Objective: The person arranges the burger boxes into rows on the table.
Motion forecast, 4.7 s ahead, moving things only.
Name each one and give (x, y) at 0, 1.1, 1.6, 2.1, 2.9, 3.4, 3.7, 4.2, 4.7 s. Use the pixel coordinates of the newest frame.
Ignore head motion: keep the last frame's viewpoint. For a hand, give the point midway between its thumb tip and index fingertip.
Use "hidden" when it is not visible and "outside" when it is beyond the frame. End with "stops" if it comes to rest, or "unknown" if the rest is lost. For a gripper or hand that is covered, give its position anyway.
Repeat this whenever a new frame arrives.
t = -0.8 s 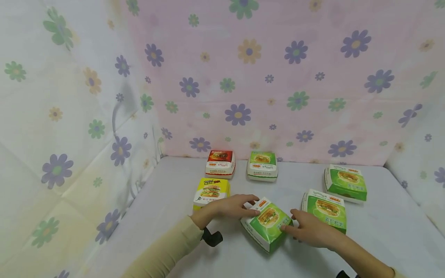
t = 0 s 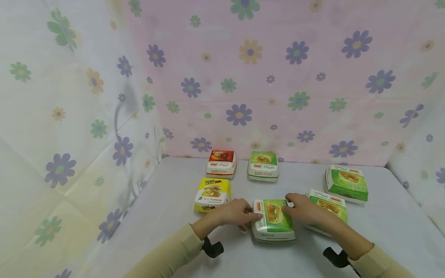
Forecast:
green and white burger box: (273, 219) (273, 218) (273, 216) (273, 217) (274, 216) (272, 211) (267, 203) stops
left hand: (253, 218) (258, 204) (256, 214) (253, 205) (255, 217) (254, 213) (250, 204) stops
right hand: (279, 204) (288, 223) (286, 209) (292, 214) (281, 215) (278, 211) (274, 203) stops

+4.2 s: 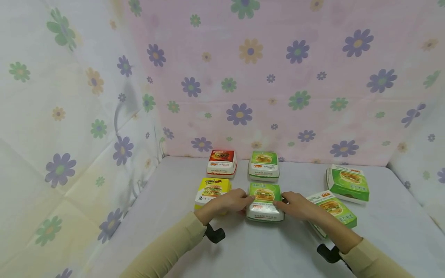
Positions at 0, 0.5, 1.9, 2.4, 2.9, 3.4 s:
left hand: (248, 202) (248, 202) (248, 189) (277, 193) (304, 194) (308, 203)
right hand: (272, 202) (273, 203) (301, 197) (335, 199) (344, 210) (341, 213)

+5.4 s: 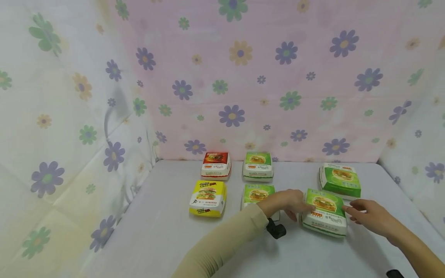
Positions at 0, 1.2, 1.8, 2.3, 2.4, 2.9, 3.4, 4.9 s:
green and white burger box: (324, 212) (317, 189) (304, 164) (302, 160) (302, 160) (300, 163) stops
left hand: (304, 208) (298, 194) (288, 167) (288, 165) (289, 166) (290, 168) (291, 171) (317, 183)
right hand: (341, 206) (328, 186) (313, 161) (310, 156) (310, 158) (307, 163) unknown

